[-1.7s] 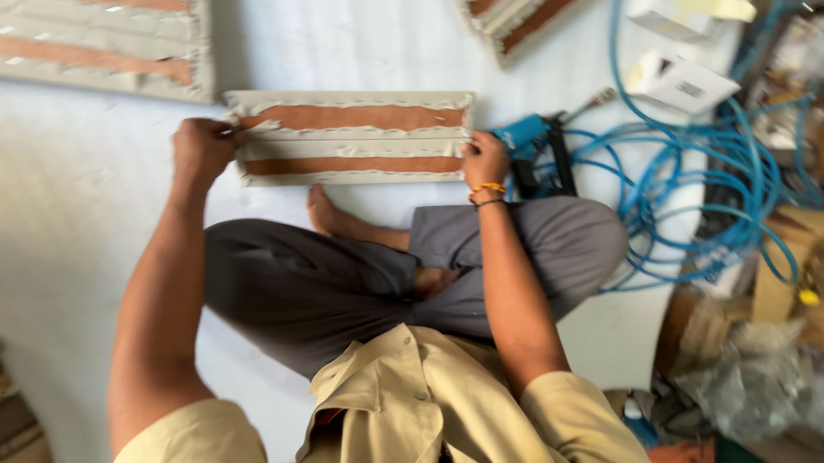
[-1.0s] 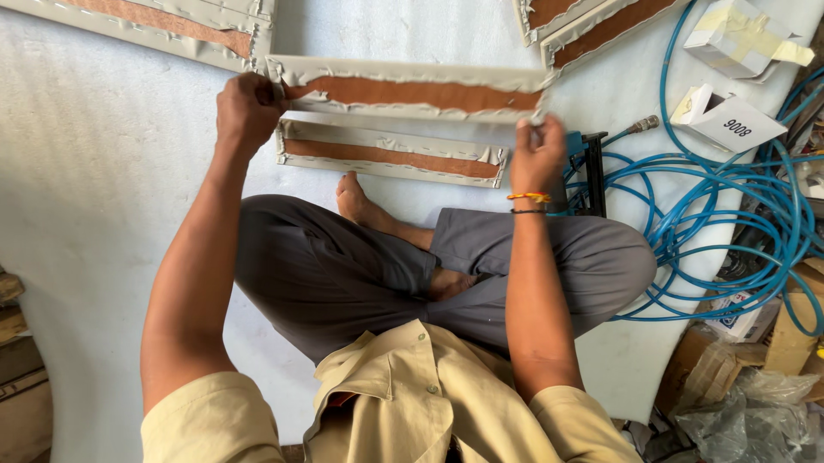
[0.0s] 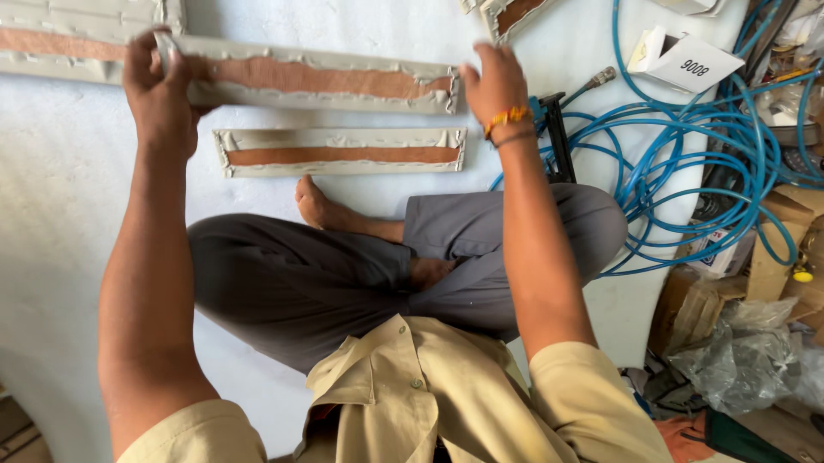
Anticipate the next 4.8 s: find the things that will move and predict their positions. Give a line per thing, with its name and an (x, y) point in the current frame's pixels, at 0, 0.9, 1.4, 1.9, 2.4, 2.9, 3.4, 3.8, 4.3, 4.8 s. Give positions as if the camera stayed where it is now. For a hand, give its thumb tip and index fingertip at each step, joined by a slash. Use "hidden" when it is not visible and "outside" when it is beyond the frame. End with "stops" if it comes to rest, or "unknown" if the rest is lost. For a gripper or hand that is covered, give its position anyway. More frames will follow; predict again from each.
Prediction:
beige-edged wooden strip, medium: (315, 80) (338, 97) (333, 97) (330, 99) (346, 98) (360, 93) (361, 93) (349, 89) (326, 92) (327, 93)
left hand: (179, 50)/(172, 36) (240, 119)/(198, 60) (228, 125)/(188, 60) (211, 126)/(185, 112) (227, 113)/(218, 110) (238, 103)/(230, 99) (236, 105)/(229, 101) (224, 109)/(218, 106) (196, 118)/(194, 113) (230, 119)/(201, 101)
right hand: (459, 65)/(472, 45) (459, 125)/(467, 109) (452, 126)/(459, 111) (451, 126)/(459, 112) (457, 128)/(467, 114) (466, 127)/(477, 116) (465, 123)/(477, 113) (458, 121)/(470, 109) (443, 122)/(452, 107) (449, 118)/(458, 104)

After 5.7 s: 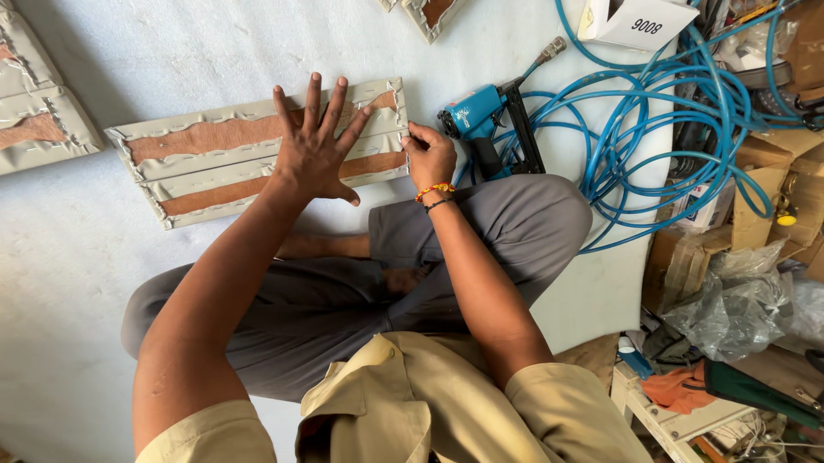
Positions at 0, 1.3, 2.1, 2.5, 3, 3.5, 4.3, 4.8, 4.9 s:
blue pneumatic staple gun: (478, 114) (478, 114) (479, 110) (491, 67) (462, 129) (426, 140) (401, 147) (380, 144) (378, 144)
left hand: (357, 203)/(369, 108) (358, 195)/(368, 109) (357, 194)/(369, 108) (355, 195)/(371, 105) (350, 197)/(367, 103) (352, 192)/(368, 105) (348, 195)/(357, 100) stops
right hand: (403, 138)/(409, 122) (422, 110)/(418, 106) (474, 161)/(507, 151) (515, 126)/(527, 101) (488, 150)/(480, 111) (467, 144)/(440, 124) (442, 155)/(420, 126) (424, 152)/(400, 123) (419, 154)/(397, 125)

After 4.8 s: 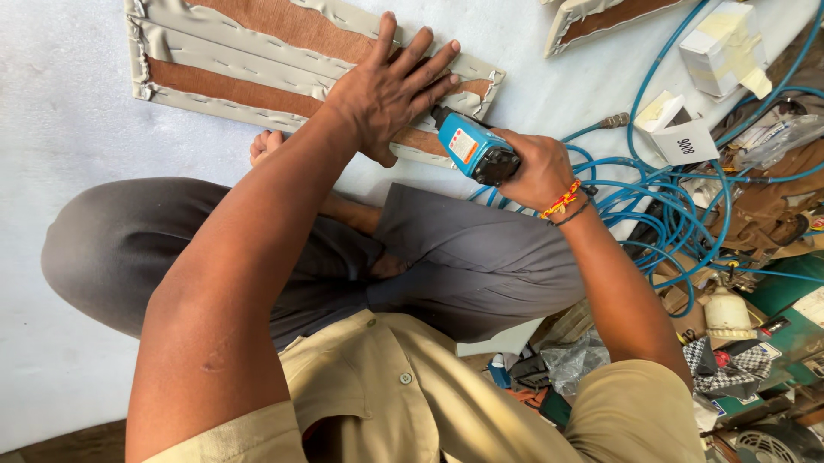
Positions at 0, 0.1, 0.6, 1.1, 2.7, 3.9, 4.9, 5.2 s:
beige-edged wooden strip, medium: (322, 36) (321, 35) (321, 34) (310, 39) (378, 34) (373, 48) (359, 50) (361, 56)
beige-edged wooden strip, narrow: (303, 107) (303, 107) (303, 107) (303, 107) (303, 107) (349, 111) (347, 123) (344, 123)
blue pneumatic staple gun: (472, 147) (472, 147) (468, 149) (524, 149) (514, 160) (513, 139) stops
left hand: (383, 164)/(456, 76) (382, 164)/(455, 76) (383, 167)/(453, 79) (378, 168)/(442, 82) (411, 26)/outside (196, 55)/(191, 35) (186, 60)/(183, 47) (172, 41)/(183, 48)
right hand: (494, 169)/(490, 131) (490, 169)/(488, 131) (492, 166)/(484, 135) (536, 172)/(555, 142) (548, 166)/(552, 159) (334, 66)/(341, 22) outside outside

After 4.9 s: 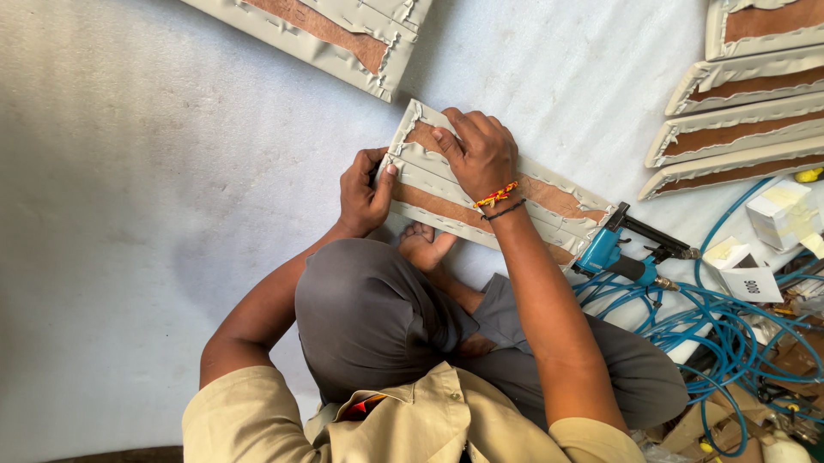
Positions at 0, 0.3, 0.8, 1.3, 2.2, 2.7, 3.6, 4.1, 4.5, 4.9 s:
beige-edged wooden strip, medium: (505, 175) (504, 179) (502, 180) (503, 180) (486, 175) (495, 174) (479, 159) (462, 145) (468, 149) (472, 161)
beige-edged wooden strip, narrow: (474, 220) (473, 220) (470, 222) (470, 223) (467, 222) (471, 224) (424, 207) (417, 204) (430, 210) (425, 207)
blue pneumatic staple gun: (601, 253) (601, 253) (601, 253) (601, 253) (601, 253) (644, 260) (411, 195) (384, 196) (448, 209) (455, 226)
left hand: (391, 166)/(389, 156) (389, 154)/(388, 157) (396, 139)/(380, 165) (398, 136)/(385, 161) (389, 137)/(380, 159) (398, 136)/(383, 161) (411, 124)/(405, 143) (411, 119)/(408, 141) (408, 122)/(404, 143) (407, 125)/(398, 153)
right hand: (433, 128)/(447, 112) (434, 130)/(448, 112) (433, 132)/(446, 114) (431, 132)/(441, 116) (610, 290)/(633, 261) (644, 293)/(664, 276) (455, 221)/(463, 200) (456, 216)/(462, 193) (505, 229)/(513, 216) (511, 248)/(518, 230)

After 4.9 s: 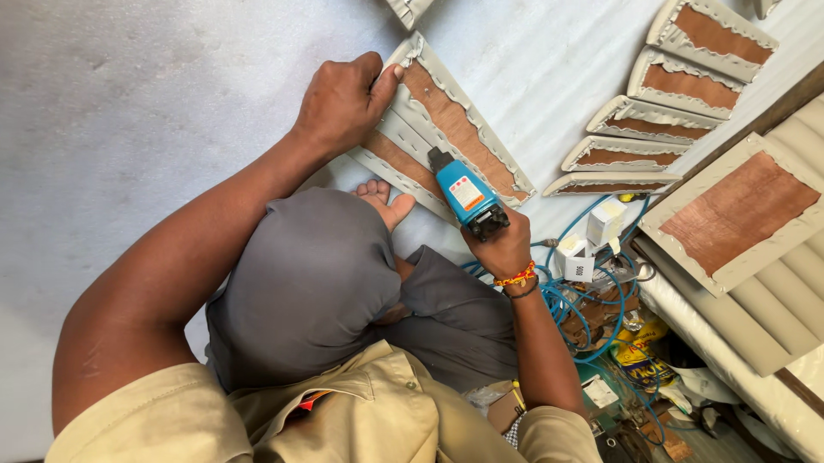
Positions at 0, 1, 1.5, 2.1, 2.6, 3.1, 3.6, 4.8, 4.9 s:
beige-edged wooden strip, medium: (458, 129) (464, 132) (467, 139) (462, 148) (469, 161) (474, 181) stops
beige-edged wooden strip, narrow: (409, 167) (420, 172) (428, 181) (431, 195) (445, 207) (451, 222) stops
beige-edged wooden strip, long: (612, 186) (612, 186) (612, 186) (612, 186) (612, 186) (608, 197) (559, 160) (485, 132) (487, 132)
blue pneumatic staple gun: (469, 195) (493, 217) (497, 220) (536, 265) (515, 259) (578, 290) stops
left hand: (400, 67)/(372, 95) (391, 69)/(360, 97) (384, 69)/(355, 94) (372, 96)/(336, 74) (434, 166)/(463, 123) (444, 176)/(468, 136) (549, 77)/(537, 55) (500, 201)/(542, 162) (503, 199)/(541, 161)
right hand: (463, 223)/(473, 207) (481, 247)/(493, 216) (489, 241)/(500, 213) (516, 277)/(532, 265) (498, 262)/(506, 246) (584, 193)/(600, 179) (554, 126)/(573, 114) (518, 191)/(536, 186) (518, 192)/(536, 186)

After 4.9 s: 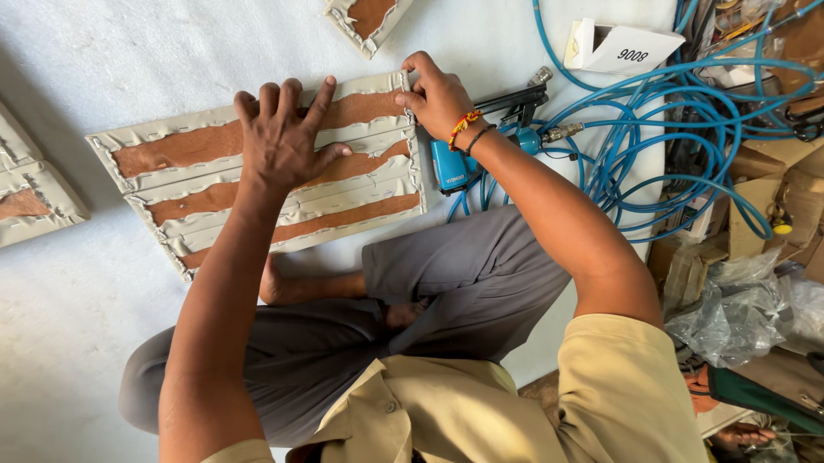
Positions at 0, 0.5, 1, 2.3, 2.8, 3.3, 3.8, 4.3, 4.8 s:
beige-edged wooden strip, long: (255, 134) (253, 136) (254, 136) (262, 133) (288, 114) (291, 105) (262, 133) (252, 141) (251, 141)
blue pneumatic staple gun: (453, 163) (453, 163) (453, 163) (453, 163) (453, 163) (453, 163) (453, 163) (453, 163) (443, 147)
left hand: (352, 145)/(329, 77) (352, 141)/(327, 81) (352, 140)/(327, 81) (346, 137)/(327, 77) (360, 127)/(341, 61) (360, 125)/(340, 60) (367, 163)/(336, 75) (362, 159)/(329, 82) (363, 157)/(330, 84)
right hand: (400, 97)/(408, 68) (398, 102)/(406, 69) (405, 106)/(412, 66) (403, 162)/(419, 129) (425, 141)/(444, 105) (427, 137)/(445, 98) (418, 150)/(434, 114) (459, 164)/(469, 146) (509, 163)/(495, 138)

